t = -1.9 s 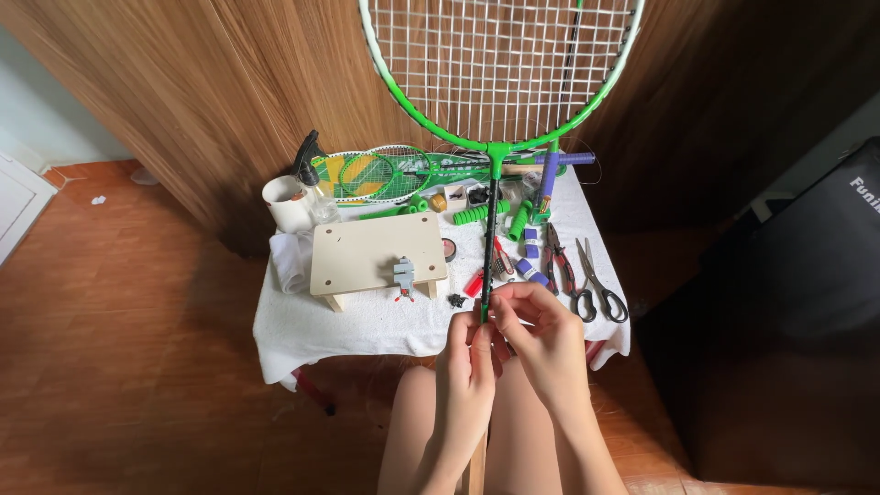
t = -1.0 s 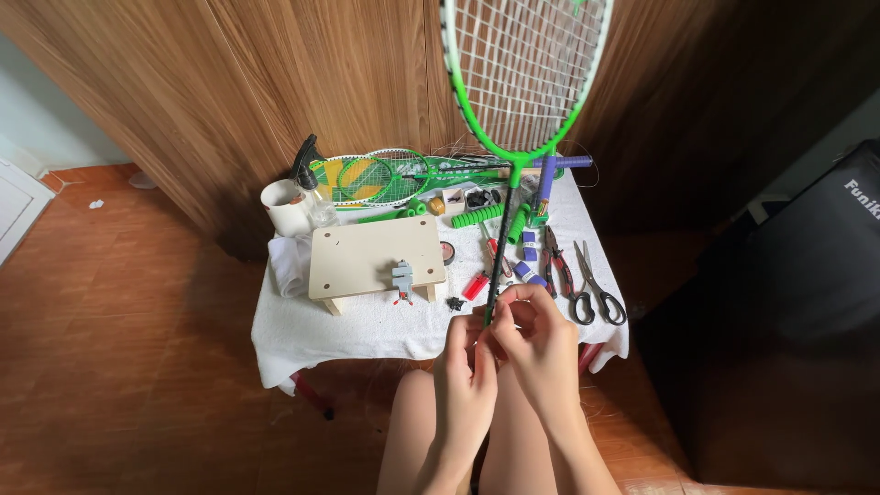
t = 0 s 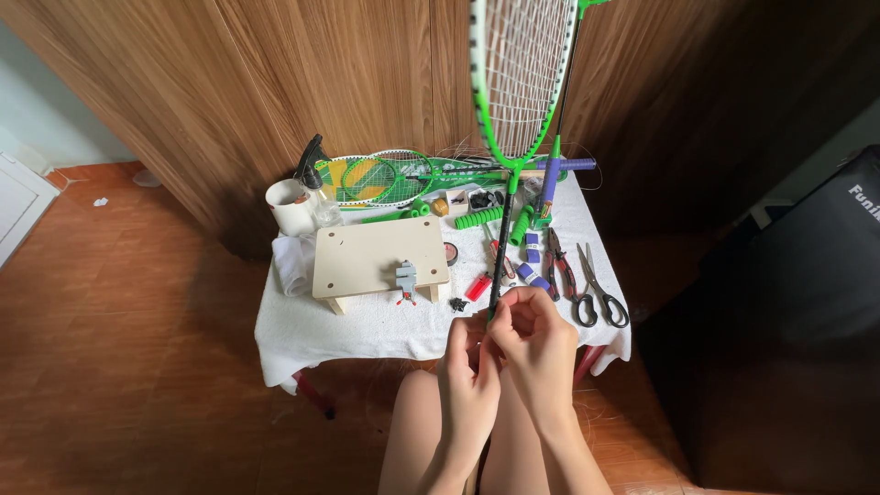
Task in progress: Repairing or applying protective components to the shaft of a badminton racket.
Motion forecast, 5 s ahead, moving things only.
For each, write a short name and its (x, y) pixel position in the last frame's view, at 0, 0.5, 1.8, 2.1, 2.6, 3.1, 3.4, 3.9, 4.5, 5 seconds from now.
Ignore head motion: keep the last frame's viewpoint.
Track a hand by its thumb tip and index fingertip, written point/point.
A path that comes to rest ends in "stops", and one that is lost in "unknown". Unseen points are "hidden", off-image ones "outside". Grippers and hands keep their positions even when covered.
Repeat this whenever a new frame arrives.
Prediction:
green and white badminton racket with bare wooden handle: (509, 208) (480, 202) (438, 222) (444, 220) (460, 213) (434, 226) (445, 217) (452, 211) (454, 208) (465, 207)
left hand: (489, 339)/(491, 329) (478, 324)/(486, 317) (463, 302)/(471, 302) (463, 302)/(469, 302) (467, 299)/(481, 296) (461, 301)/(469, 300) (465, 304)/(477, 301) (472, 302)/(480, 296) (466, 301)/(474, 296) (475, 302)/(489, 300)
right hand: (497, 310)/(500, 306) (497, 317)/(494, 296) (506, 401)/(511, 374) (507, 408)/(487, 398) (522, 403)/(496, 401) (515, 405)/(505, 387) (530, 410)/(501, 409) (531, 421)/(500, 395) (529, 417)/(498, 399) (548, 413)/(503, 405)

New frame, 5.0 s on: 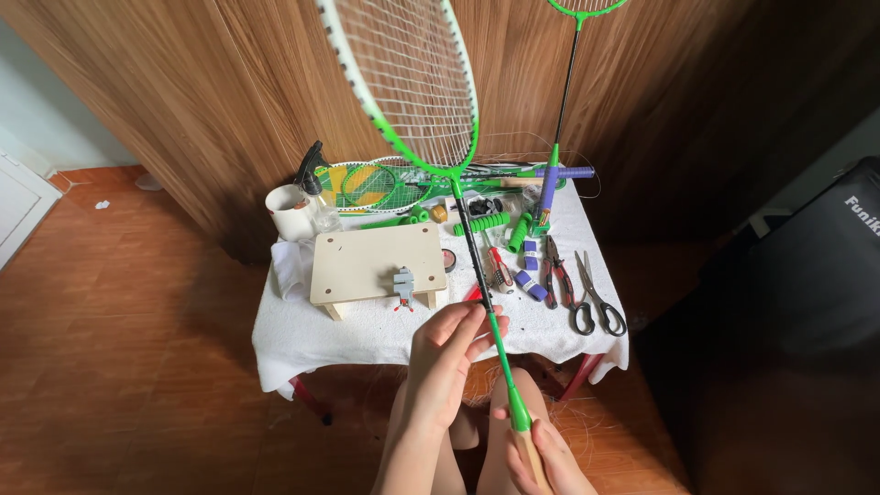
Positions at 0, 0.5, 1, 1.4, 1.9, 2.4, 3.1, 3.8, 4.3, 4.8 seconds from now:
green and white badminton racket with bare wooden handle: (463, 214) (427, 234) (441, 229) (456, 213) (432, 220) (443, 218) (510, 212) (515, 209) (517, 214) (503, 218)
left hand: (471, 311)/(485, 308) (459, 309)/(468, 309) (463, 314)/(472, 316) (466, 309)/(482, 300) (452, 306)/(461, 305) (455, 307)/(468, 306) (448, 309)/(457, 304) (451, 310)/(445, 301) (449, 330)/(451, 300) (482, 306)/(488, 300)
right hand: (545, 423)/(501, 414) (518, 400)/(518, 372) (531, 412)/(494, 412) (553, 407)/(502, 395) (507, 412)/(500, 379) (526, 411)/(497, 389) (561, 406)/(531, 382) (569, 391)/(539, 371) (566, 389)/(538, 368) (559, 409)/(532, 384)

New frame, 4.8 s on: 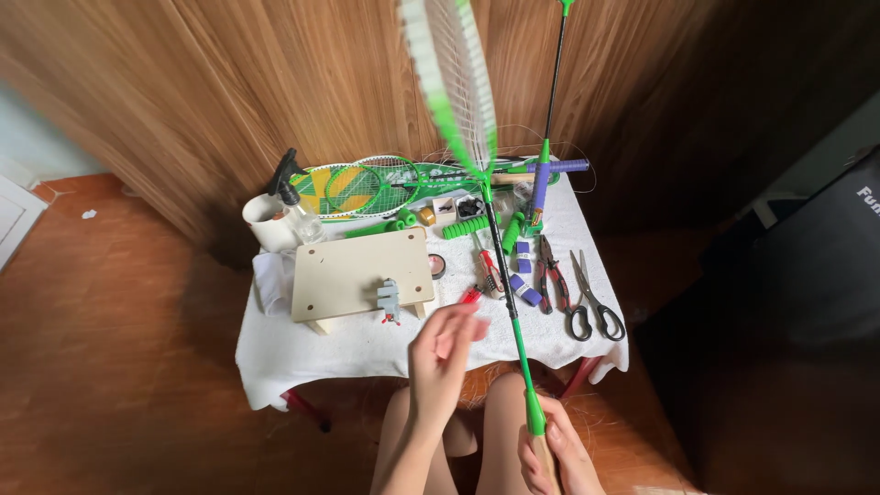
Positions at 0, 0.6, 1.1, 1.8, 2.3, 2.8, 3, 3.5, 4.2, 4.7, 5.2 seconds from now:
green and white badminton racket with bare wooden handle: (492, 221) (439, 232) (422, 232) (440, 230) (466, 231) (491, 240) (486, 240) (483, 240) (482, 234) (496, 236) (488, 237)
left hand: (469, 323)/(476, 314) (467, 344)/(484, 336) (471, 353)/(473, 328) (471, 368)/(492, 383) (474, 386)/(497, 411) (481, 391)/(502, 403) (477, 393)/(500, 398) (472, 393)/(496, 421) (462, 384)/(484, 417) (473, 384)/(495, 415) (468, 381)/(491, 412)
right hand: (556, 425)/(528, 397) (520, 441)/(531, 400) (510, 442)/(525, 394) (533, 388)/(529, 371) (497, 364)/(491, 345) (494, 368)/(494, 356) (497, 367)/(498, 356) (490, 371)/(493, 360) (500, 363)/(494, 347) (492, 364)/(500, 353) (501, 367)/(497, 344)

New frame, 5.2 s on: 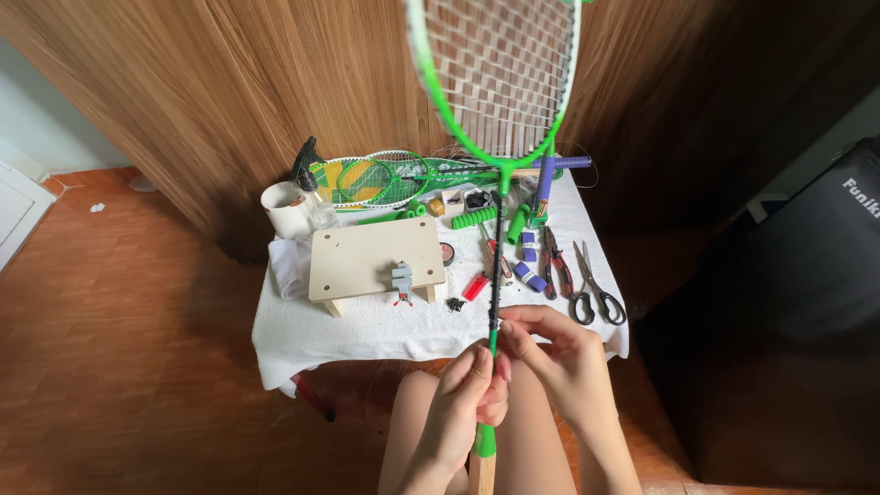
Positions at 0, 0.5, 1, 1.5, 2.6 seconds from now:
left hand: (482, 347)/(502, 375) (479, 341)/(500, 361) (492, 344)/(499, 350) (496, 352)/(501, 339) (501, 352)/(504, 342)

